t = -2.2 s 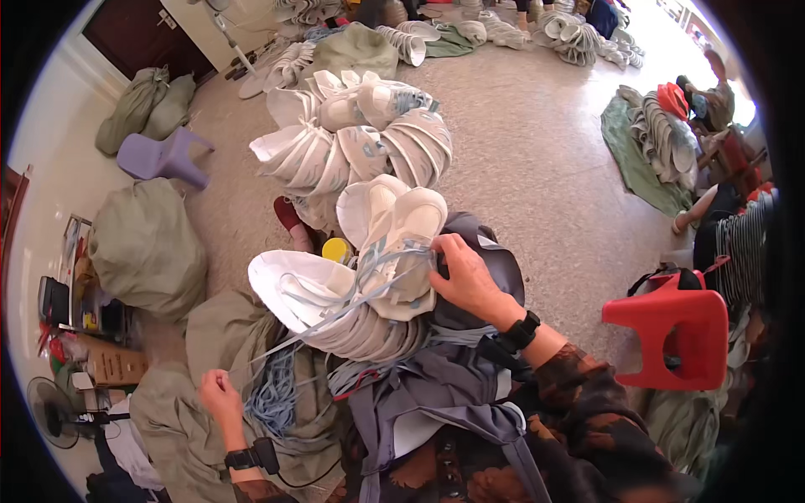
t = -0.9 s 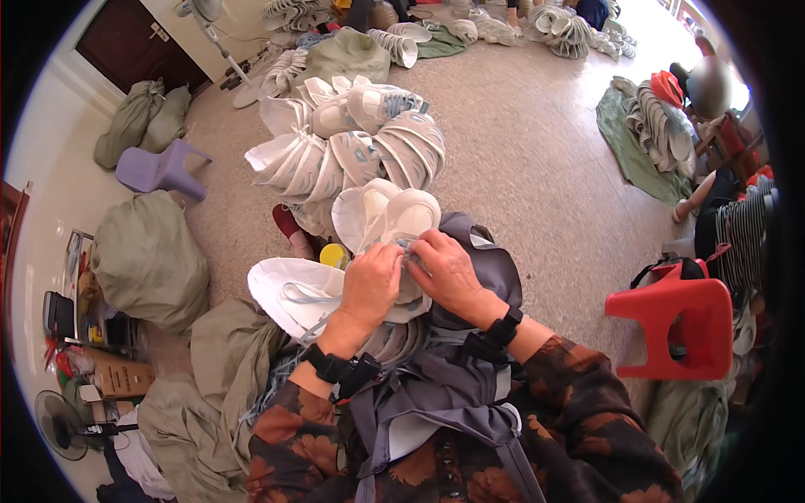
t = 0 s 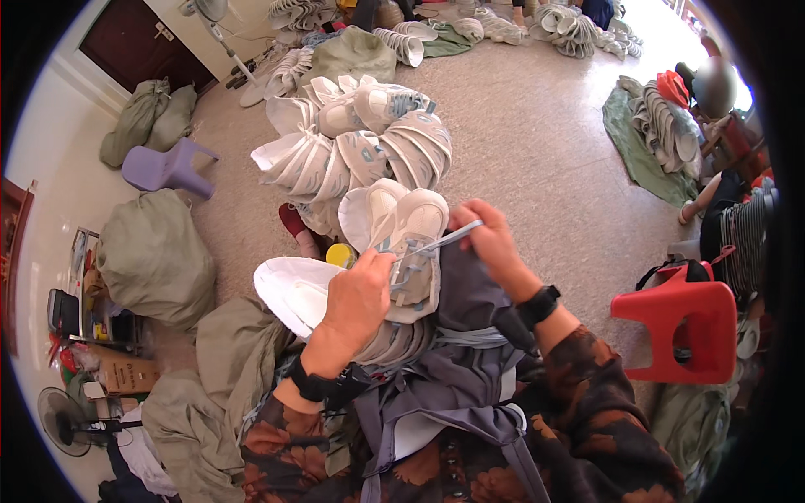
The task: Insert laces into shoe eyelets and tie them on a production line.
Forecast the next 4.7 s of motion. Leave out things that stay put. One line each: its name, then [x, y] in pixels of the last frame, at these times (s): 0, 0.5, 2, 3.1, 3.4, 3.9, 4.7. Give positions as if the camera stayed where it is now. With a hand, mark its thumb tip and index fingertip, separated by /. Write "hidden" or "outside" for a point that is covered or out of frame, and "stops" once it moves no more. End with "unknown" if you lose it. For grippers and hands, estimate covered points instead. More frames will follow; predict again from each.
light blue shoelace: [418, 251] [424, 246] [429, 249] [427, 246] [431, 242] [409, 242] [443, 243]
left hand: [385, 273]/[390, 261] [360, 257]/[364, 252] [400, 243]/[398, 243] [404, 259]/[399, 233] [400, 256]/[400, 231] [394, 248]/[398, 242] [405, 252]/[401, 243]
right hand: [456, 210]/[454, 214] [546, 199]/[532, 206] [568, 252]/[566, 246] [425, 283]/[418, 270] [425, 274]/[419, 252] [412, 256]/[420, 253] [621, 302]/[624, 309]

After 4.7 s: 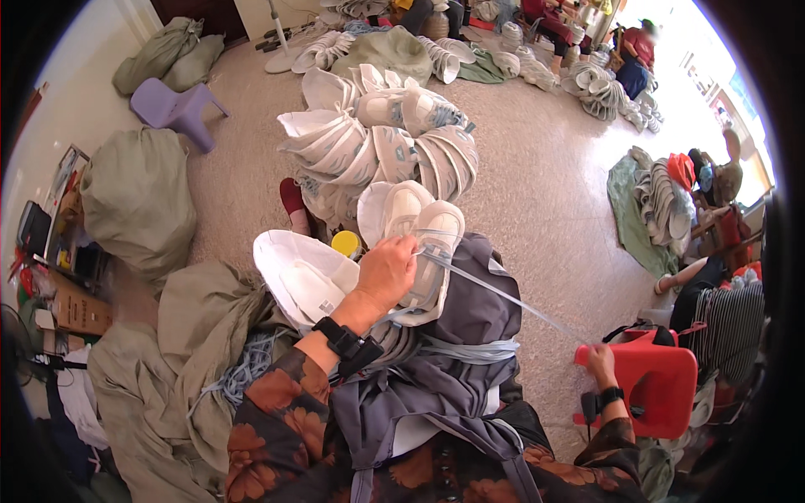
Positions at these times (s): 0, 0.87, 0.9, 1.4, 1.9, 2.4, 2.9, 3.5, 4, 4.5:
light blue shoelace: [436, 258] [426, 259] [428, 259] [433, 261] [434, 267] [429, 257] [425, 253] [419, 250] [421, 256] [425, 257]
white sneaker upper: [429, 262] [415, 263] [416, 263] [412, 263] stops
left hand: [408, 258]/[406, 248] [423, 264]/[416, 260] [424, 261]/[416, 259] [423, 258]/[419, 257] [418, 257]/[418, 254] [414, 250]/[418, 245] [415, 250]/[423, 246] [414, 251]/[410, 253] [414, 252]/[404, 247] [424, 260]/[417, 258]
right hand: [585, 345]/[586, 351] [447, 277]/[448, 271] [447, 277]/[448, 271] [447, 275]/[448, 270] [447, 274]/[446, 268] [444, 253]/[438, 249] [425, 257]/[423, 257] [426, 259]/[423, 254] [430, 275]/[440, 276] [433, 277]/[440, 279]

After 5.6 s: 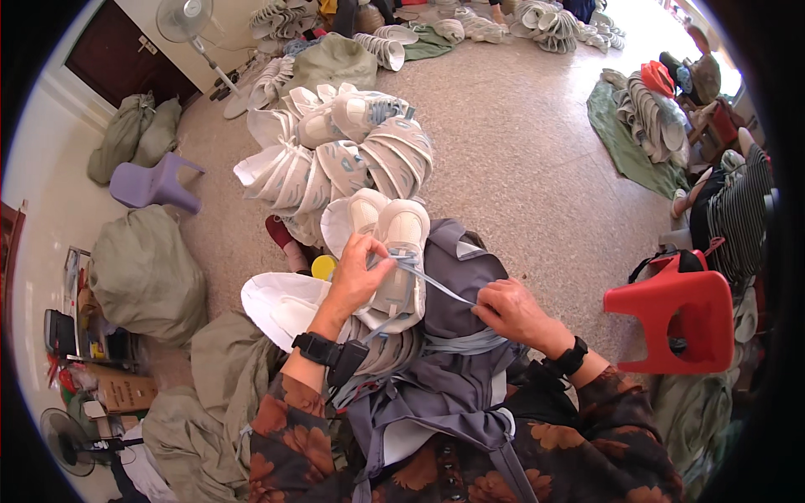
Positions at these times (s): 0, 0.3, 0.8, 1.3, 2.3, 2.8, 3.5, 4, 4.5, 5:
left hand: [391, 262]/[382, 255] [404, 265]/[400, 258] [408, 276]/[404, 264] [404, 275]/[410, 268] [210, 310]/[214, 301] [162, 352]/[162, 356] [341, 288]/[351, 284] [375, 246]/[375, 247] [381, 251]/[380, 250] [380, 263]/[372, 251]
right hand: [479, 309]/[488, 307] [445, 330]/[449, 325] [434, 341]/[435, 335] [444, 328]/[443, 324] [562, 266]/[562, 284] [658, 281]/[652, 289] [499, 284]/[495, 284] [435, 283]/[438, 287] [437, 281]/[439, 285] [438, 273]/[439, 272]

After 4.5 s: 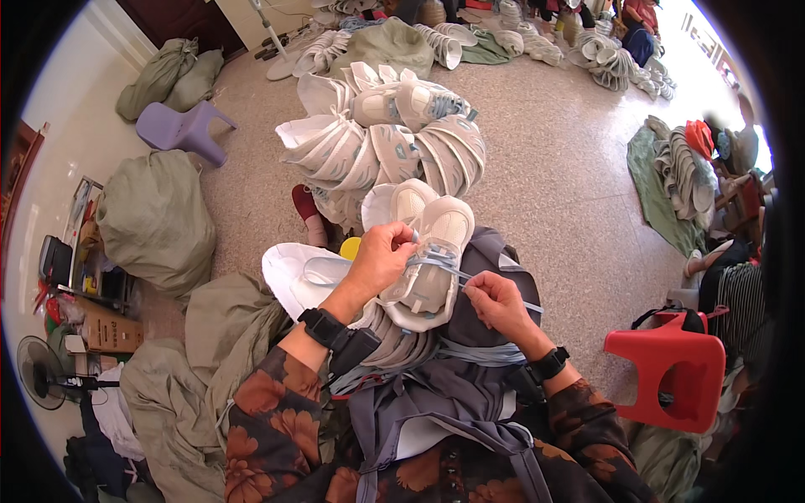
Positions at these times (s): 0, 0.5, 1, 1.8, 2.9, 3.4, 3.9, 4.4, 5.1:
light blue shoelace: [431, 258] [433, 258] [421, 258] [419, 257] [435, 258] [413, 270] [417, 258] [420, 247] [442, 254]
left hand: [417, 246]/[416, 245] [416, 258]/[411, 244] [452, 297]/[448, 271] [439, 282]/[441, 280] [424, 276]/[423, 272] [215, 331]/[219, 334] [405, 307]/[395, 285] [411, 268]/[414, 249] [415, 270]/[416, 253]
right hand: [466, 288]/[466, 292] [468, 280]/[469, 279] [465, 274]/[468, 273] [450, 289]/[458, 272] [445, 291]/[458, 282] [453, 288]/[463, 277] [462, 275]/[465, 261] [431, 274]/[428, 260] [592, 316]/[594, 315]

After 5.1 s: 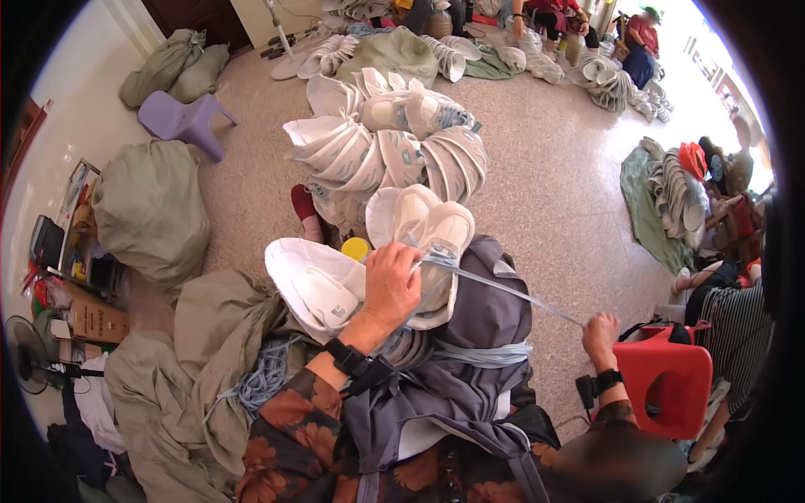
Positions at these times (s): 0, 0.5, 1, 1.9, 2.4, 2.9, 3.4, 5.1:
left hand: [416, 273]/[419, 257] [423, 263]/[425, 253] [415, 262]/[414, 255] [415, 268]/[418, 253] [415, 268]/[419, 254] [441, 283]/[440, 276] [438, 283]/[440, 279] [195, 283]/[198, 278]
right hand: [582, 326]/[584, 326] [484, 286]/[486, 273] [513, 313]/[515, 309] [469, 296]/[473, 282] [462, 297]/[461, 295] [451, 314]/[454, 312] [450, 313]/[456, 313] [641, 299]/[633, 305]

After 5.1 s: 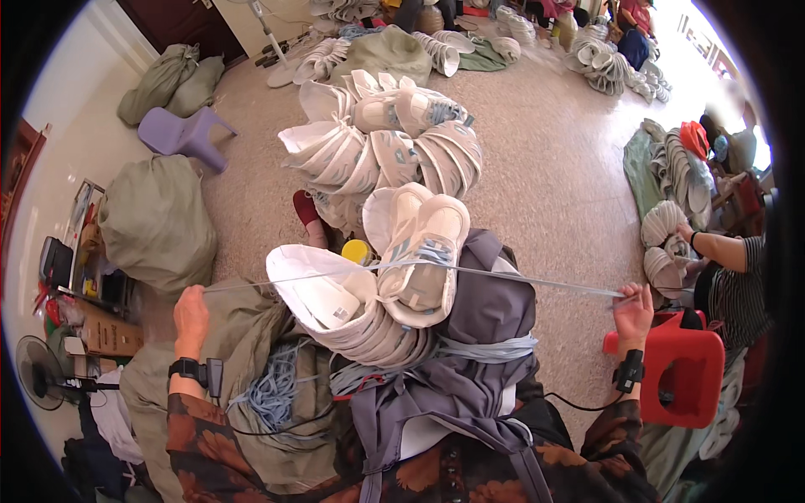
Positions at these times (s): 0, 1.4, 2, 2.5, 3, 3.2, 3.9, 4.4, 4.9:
left hand: [201, 293]/[204, 288] [403, 260]/[403, 259] [408, 256]/[405, 255] [404, 254]/[404, 253] [409, 262]/[403, 260] [436, 291]/[429, 280] [444, 290]/[445, 272] [440, 279]/[442, 271] [369, 311]/[367, 309]
right hand: [647, 284]/[640, 291] [471, 280]/[470, 281] [465, 279]/[462, 280] [467, 281]/[463, 280] [462, 282]/[460, 281] [461, 283]/[462, 283] [457, 278]/[459, 272] [449, 300]/[453, 273] [453, 305]/[456, 270]

